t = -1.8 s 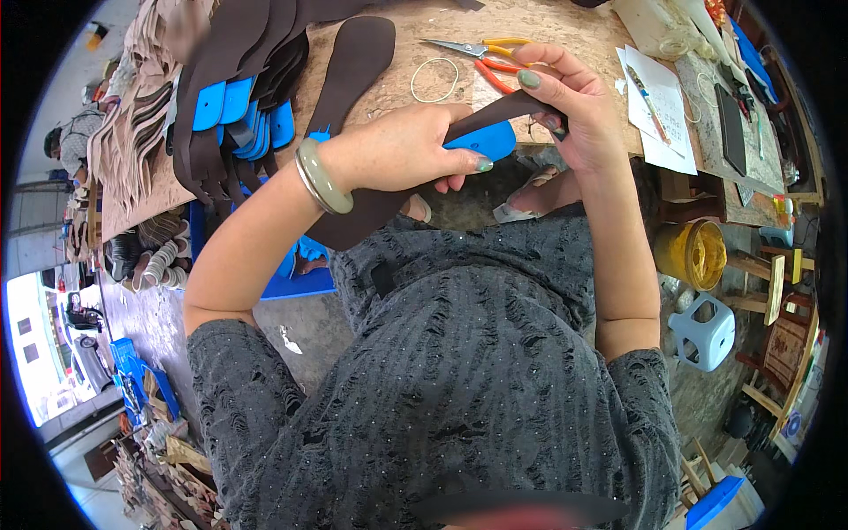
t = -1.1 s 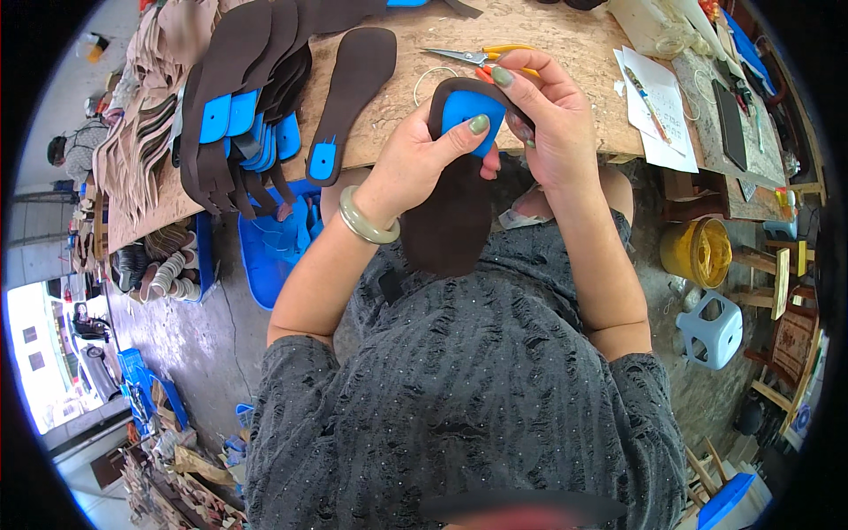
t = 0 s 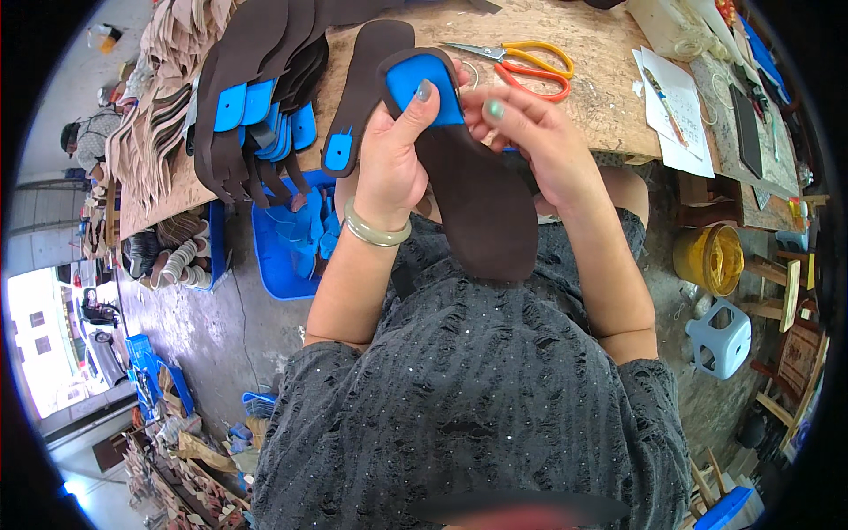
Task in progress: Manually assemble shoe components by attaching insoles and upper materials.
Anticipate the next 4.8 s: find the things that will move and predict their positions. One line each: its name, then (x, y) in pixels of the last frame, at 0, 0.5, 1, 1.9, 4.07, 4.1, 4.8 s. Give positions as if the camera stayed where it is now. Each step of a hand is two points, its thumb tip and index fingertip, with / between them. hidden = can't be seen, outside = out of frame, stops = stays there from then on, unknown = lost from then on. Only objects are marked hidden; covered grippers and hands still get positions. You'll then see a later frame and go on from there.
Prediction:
brown insole with blue heel pad: (461, 162) (459, 188) (456, 198) (477, 199) (448, 194) (447, 193) (451, 162)
left hand: (431, 87)/(448, 66) (434, 120)/(458, 123) (452, 145)/(454, 133) (496, 156)/(480, 106) (480, 159)/(481, 113) (479, 158)/(480, 112) (447, 106)/(444, 77)
right hand: (502, 93)/(471, 96) (473, 171)/(473, 144) (463, 207)/(457, 188) (487, 63)/(468, 60) (515, 68)/(515, 54) (513, 68)/(513, 53) (482, 79)/(470, 67)

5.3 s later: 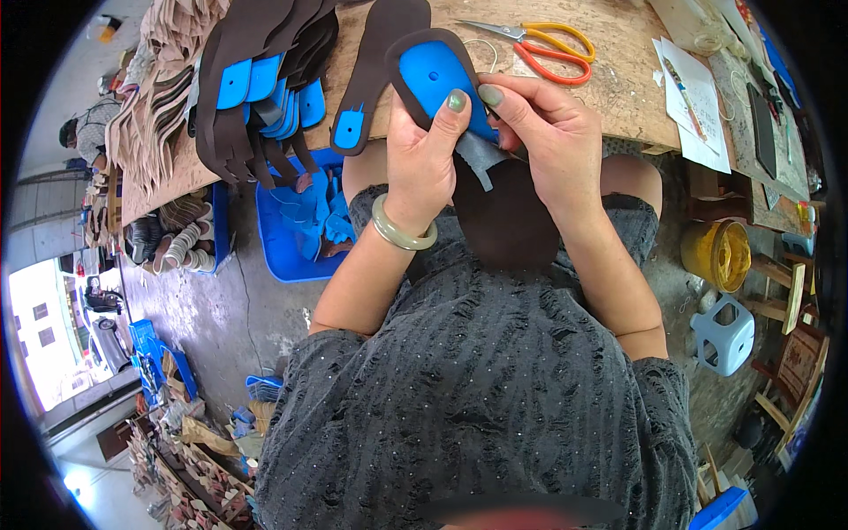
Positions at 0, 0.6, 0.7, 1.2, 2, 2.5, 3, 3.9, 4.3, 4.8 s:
brown insole with blue heel pad: (477, 152) (483, 163) (485, 164) (486, 179) (489, 174) (480, 160) (439, 177) (435, 193) (454, 188) (456, 203)
left hand: (456, 93)/(458, 76) (456, 100)/(470, 91) (459, 104)/(475, 95) (486, 117)/(496, 114) (473, 104)/(490, 102) (479, 106)/(495, 93) (452, 127)/(448, 118) (428, 167)/(426, 147) (451, 162)/(452, 139) (476, 160)/(469, 149)
right hand: (491, 93)/(482, 82) (489, 114)/(480, 110) (490, 117)/(481, 113) (481, 147)/(488, 142) (479, 150)/(475, 133) (484, 135)/(472, 123) (511, 65)/(489, 57) (401, 101)/(378, 64) (437, 112)/(406, 54) (389, 109)/(402, 95)

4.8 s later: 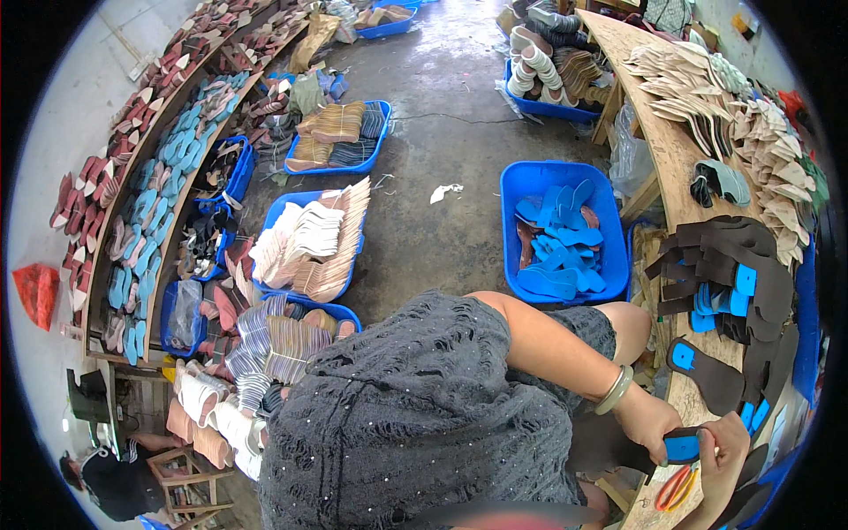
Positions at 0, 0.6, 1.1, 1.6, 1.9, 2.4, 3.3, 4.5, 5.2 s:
brown insole with blue heel pad: (633, 448) (627, 449) (626, 448) (627, 448) (628, 445) (661, 418) (652, 442) (621, 461) (653, 408)
left hand: (655, 464)/(658, 455) (651, 465)/(656, 457) (648, 465)/(653, 455) (651, 463)/(656, 454) (648, 460)/(650, 451) (688, 427)/(695, 417) (688, 459)/(697, 451) (641, 504)/(680, 494) (692, 418)/(717, 389)
right hand: (705, 433)/(706, 435) (700, 448)/(696, 418) (699, 453)/(697, 415) (712, 449)/(697, 404) (705, 452)/(683, 399) (675, 444)/(686, 422) (656, 451)/(666, 442) (621, 484)/(622, 485) (664, 419)/(668, 414)

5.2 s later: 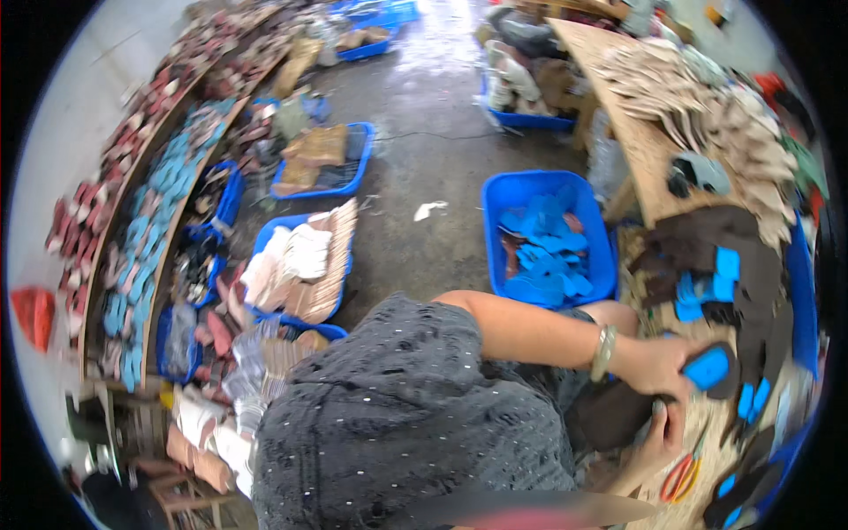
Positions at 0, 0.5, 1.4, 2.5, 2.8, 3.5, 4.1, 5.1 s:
brown insole with blue heel pad: (645, 397) (668, 384) (676, 385) (637, 395) (655, 370) (656, 387) (652, 422) (677, 453)
left hand: (685, 401)/(708, 370) (706, 378)/(722, 345) (714, 363)/(727, 364) (660, 408)/(680, 404) (684, 371)/(694, 365) (693, 378)/(700, 376) (697, 423)/(695, 421) (682, 465)/(688, 460)
right hand: (658, 408)/(662, 402) (697, 383)/(704, 375) (707, 382)/(703, 364) (668, 387)/(667, 373) (662, 392)/(668, 382) (645, 398)/(646, 392) (618, 445)/(628, 428) (724, 445)/(726, 423)

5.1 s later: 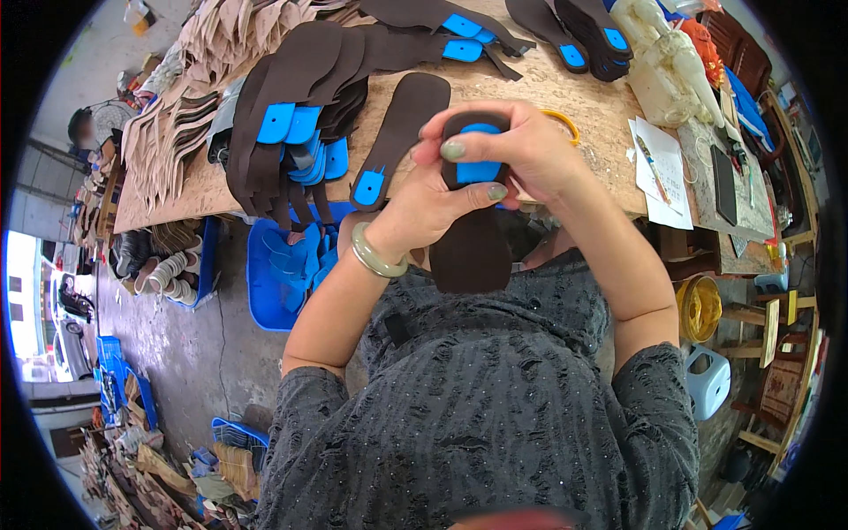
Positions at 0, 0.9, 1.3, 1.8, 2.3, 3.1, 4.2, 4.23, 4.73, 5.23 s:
brown insole with blue heel pad: (473, 212) (471, 179) (472, 207) (469, 203) (421, 192) (421, 201) (477, 148) (470, 151) (460, 156) (479, 174)
left hand: (500, 190)/(500, 170) (474, 193)/(478, 167) (436, 144)/(444, 145) (445, 129)/(447, 140) (358, 154)/(408, 143) (439, 216)/(439, 189) (289, 148)/(363, 105) (315, 147)/(394, 112) (454, 148)/(462, 137) (472, 174)/(476, 155)
right hand: (462, 140)/(438, 131) (488, 231)/(479, 195) (509, 262)/(498, 239) (507, 252)/(495, 229) (463, 248)/(434, 244) (447, 153)/(447, 143) (512, 237)/(489, 211) (506, 230)/(494, 194) (484, 150)/(490, 112) (497, 141)/(488, 141)

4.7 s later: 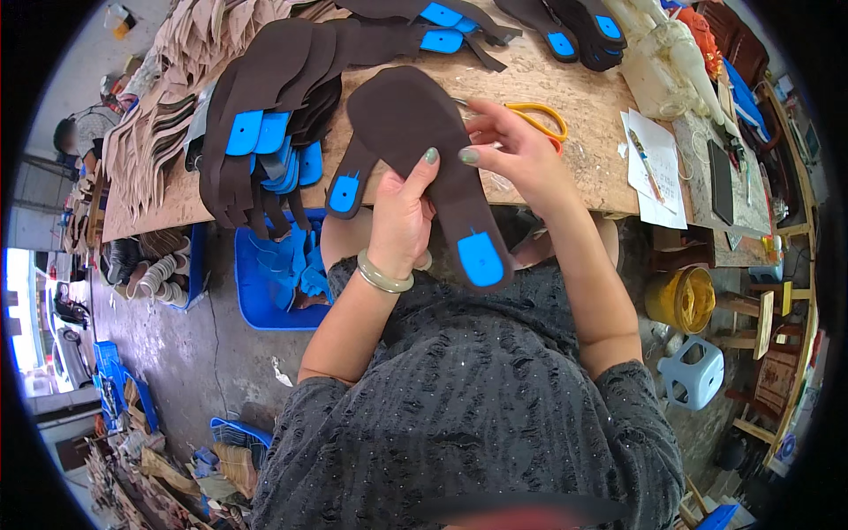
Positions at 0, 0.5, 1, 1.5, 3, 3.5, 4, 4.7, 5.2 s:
brown insole with blue heel pad: (437, 166) (458, 185) (430, 78) (535, 7) (546, 15) stops
brown insole with blue heel pad: (400, 7) (400, 7) (400, 7) (400, 7) outside (406, 71) (441, 128) (453, 141) (461, 145)
left hand: (433, 152)/(442, 138) (453, 180)/(458, 158) (418, 121)/(411, 105) (375, 173)/(351, 143) (424, 189)/(417, 162) (430, 103)/(424, 82) (455, 162)/(467, 145) (479, 180)/(473, 159) (484, 185)/(474, 159)
right hand: (466, 154)/(474, 110) (480, 144)/(471, 143) (497, 161)/(494, 106) (555, 41)/(566, 20) outside (463, 91)/(456, 91) (494, 159)/(501, 157) (495, 174)/(497, 170) (502, 159)/(503, 138)

